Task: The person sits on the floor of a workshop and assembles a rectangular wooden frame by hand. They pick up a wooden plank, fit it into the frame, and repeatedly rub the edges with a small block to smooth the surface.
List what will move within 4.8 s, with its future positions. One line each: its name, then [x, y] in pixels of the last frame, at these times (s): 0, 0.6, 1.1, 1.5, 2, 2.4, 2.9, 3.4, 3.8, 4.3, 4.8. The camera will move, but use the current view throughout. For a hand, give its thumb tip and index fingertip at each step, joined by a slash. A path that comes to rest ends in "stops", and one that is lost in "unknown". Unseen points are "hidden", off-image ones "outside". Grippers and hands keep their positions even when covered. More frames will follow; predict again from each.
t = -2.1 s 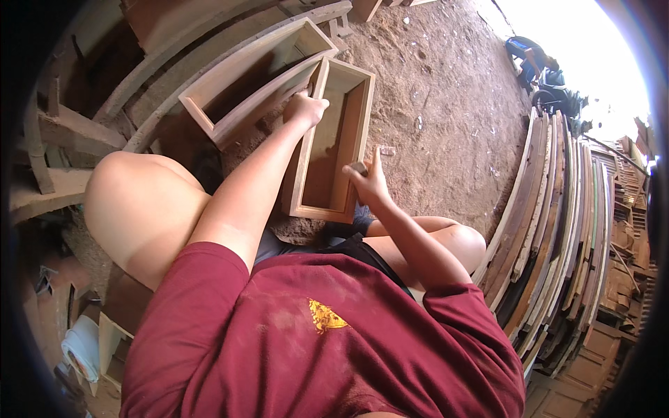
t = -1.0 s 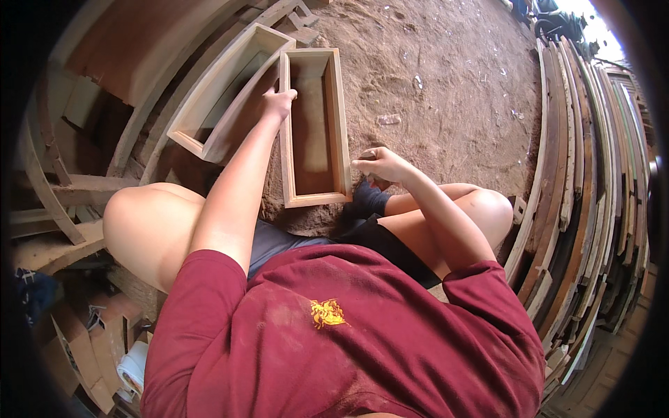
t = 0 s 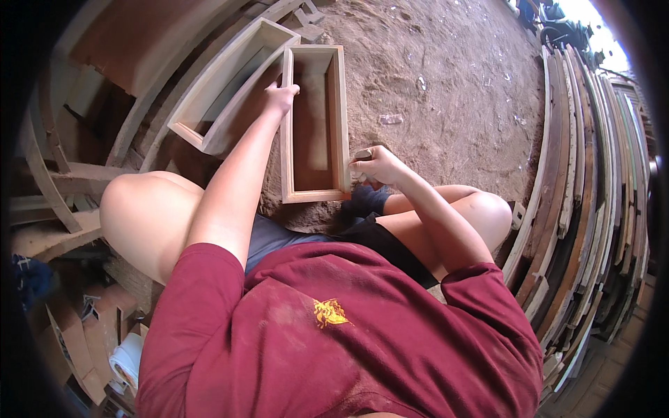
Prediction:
rectangular wooden drawer box: [316, 123] [319, 123] [318, 122] [320, 123] [318, 123] [318, 122] [317, 122] [321, 121] [317, 121] [319, 122] [295, 134]
small sanding block: [362, 157] [365, 158] [364, 158] [364, 157] [366, 158] [365, 157] [365, 155] [363, 144] [358, 131] [358, 132] [373, 81]
left hand: [298, 88]/[280, 88] [297, 88]/[281, 81] [298, 87]/[281, 77] [297, 88]/[279, 76] [297, 88]/[278, 76] [297, 88]/[278, 77] [296, 88]/[279, 77] [300, 88]/[279, 81] [299, 89]/[277, 82] [303, 90]/[283, 80] [297, 36]/[295, 12]
right hand: [352, 166]/[355, 171] [354, 165]/[361, 173] [355, 165]/[355, 170] [355, 167]/[354, 171] [357, 166]/[355, 171] [356, 166]/[354, 170] [356, 160]/[360, 163] [354, 142]/[358, 142] [348, 121]/[360, 127] [352, 121]/[360, 132] [371, 64]/[368, 66]

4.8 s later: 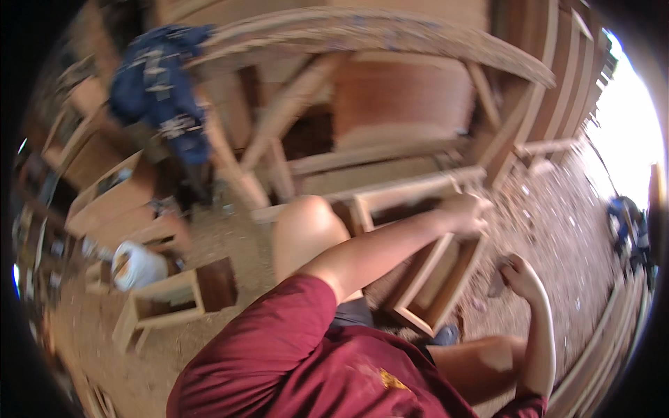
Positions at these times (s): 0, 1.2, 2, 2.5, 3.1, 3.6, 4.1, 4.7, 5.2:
rectangular wooden drawer box: [441, 277] [426, 258] [446, 277] [423, 263] [434, 275] [440, 280] stops
small sanding block: [500, 278] hidden [499, 276] [454, 251] [471, 296] [472, 309] [479, 273] [477, 265] [479, 260]
left hand: [486, 224]/[493, 208] [444, 223]/[443, 216] [448, 253]/[448, 227] [417, 241]/[411, 232] [433, 261]/[425, 248] [438, 263]/[428, 249] [441, 264]/[433, 256] [437, 266]/[429, 253] [436, 265]/[430, 250]
right hand: [506, 268]/[503, 268] [469, 281]/[469, 275] [499, 264]/[499, 261] [443, 265]/[455, 250] [464, 303]/[469, 297] [473, 291]/[472, 294] [485, 257]/[484, 263] [484, 250]/[482, 254] [488, 247]/[486, 249]

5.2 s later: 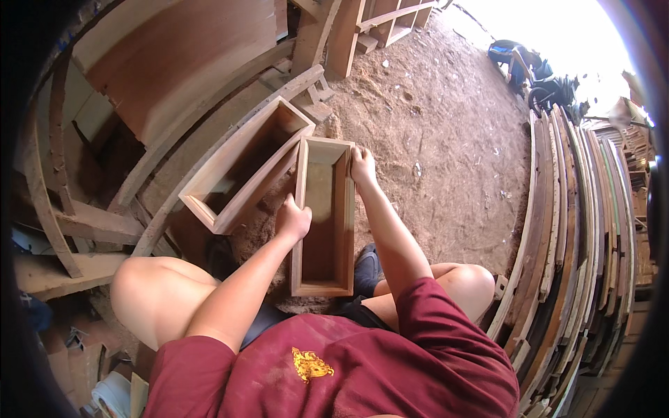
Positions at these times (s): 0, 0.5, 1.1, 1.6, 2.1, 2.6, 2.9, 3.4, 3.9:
small sanding block: [353, 164] [352, 159] [354, 153] [357, 207] [348, 235] [346, 157] [356, 191] [354, 268] [349, 224]
right hand: [356, 145]/[355, 147] [356, 140]/[357, 143] [353, 135]/[359, 134] [357, 191]/[363, 180] [350, 204]/[346, 215] [353, 138]/[353, 146] [349, 178]/[360, 166] [349, 259]/[370, 241] [348, 205]/[365, 191]

